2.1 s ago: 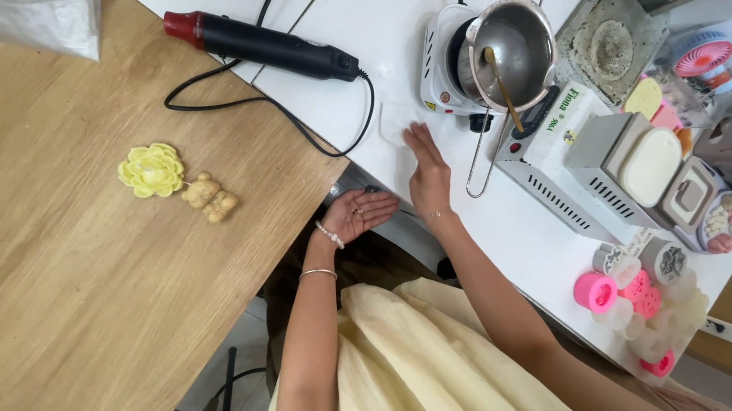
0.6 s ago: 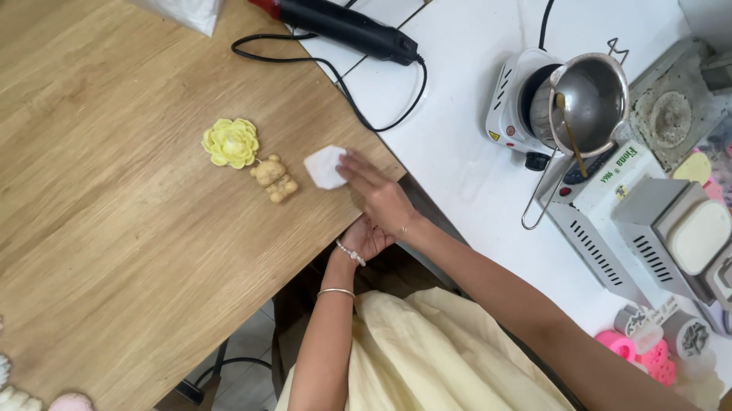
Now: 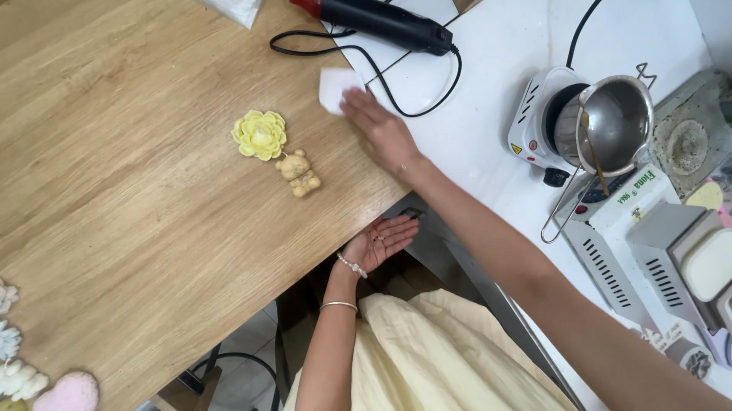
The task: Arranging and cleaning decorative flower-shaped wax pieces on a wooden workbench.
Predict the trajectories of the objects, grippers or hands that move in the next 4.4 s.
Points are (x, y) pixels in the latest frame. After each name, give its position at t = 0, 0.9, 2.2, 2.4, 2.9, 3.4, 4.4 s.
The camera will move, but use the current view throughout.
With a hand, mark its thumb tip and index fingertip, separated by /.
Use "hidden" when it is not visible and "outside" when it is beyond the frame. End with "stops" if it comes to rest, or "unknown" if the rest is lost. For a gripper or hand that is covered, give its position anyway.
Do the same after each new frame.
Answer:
white paper tissue: (340, 90) (376, 136) (376, 136) (376, 136) (376, 136) (376, 136) outside
tan wax teddy bear: (299, 172) (307, 171) (128, 222) (151, 222) stops
large yellow wax flower: (260, 134) (260, 134) (260, 134) (260, 134) (164, 143) (83, 200) (94, 195)
left hand: (379, 212)/(407, 219) (353, 252)/(381, 256) (160, 401)/(190, 384) (157, 404)/(187, 387) (163, 403)/(193, 387) (172, 410)/(200, 390) (300, 332)/(326, 315)
right hand: (357, 119)/(342, 103) (312, 190)/(321, 154) (106, 255)/(128, 209) (158, 195)/(187, 142) (149, 190)/(143, 130) (72, 230)/(66, 165) (258, 37)/(202, 7)

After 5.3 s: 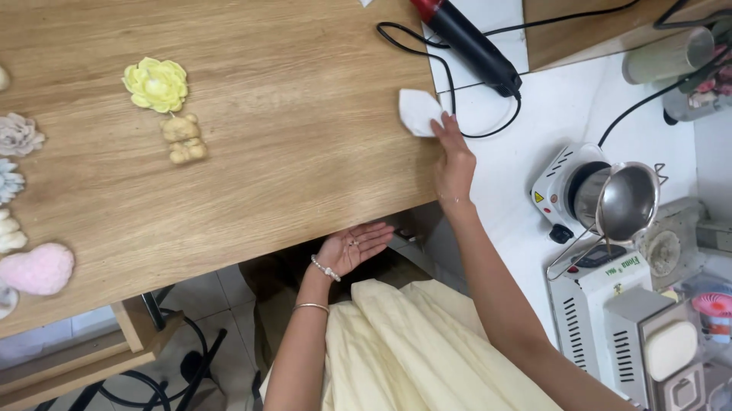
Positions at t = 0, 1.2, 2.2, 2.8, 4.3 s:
white paper tissue: (420, 112) outside (312, 212) (301, 206) (156, 292)
wooden drawer with papers: (63, 348) (63, 348) (63, 348) (63, 348) outside
left hand: (355, 219)/(382, 225) (321, 241)/(349, 242) (329, 221)/(354, 221) (326, 221)/(351, 223) outside
right hand: (440, 147)/(425, 127) outside (357, 205)/(328, 197) (348, 203)/(319, 194) (73, 398)/(32, 398)

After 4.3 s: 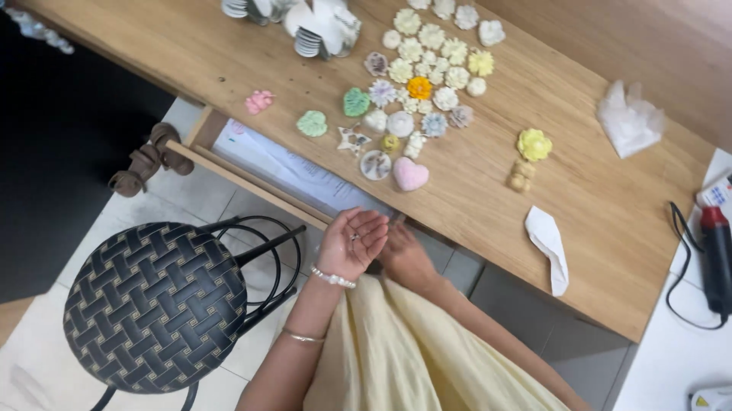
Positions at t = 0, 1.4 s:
left hand: (356, 213)/(375, 217) (211, 196)/(226, 181)
right hand: (391, 255)/(381, 235) (367, 208)/(369, 209)

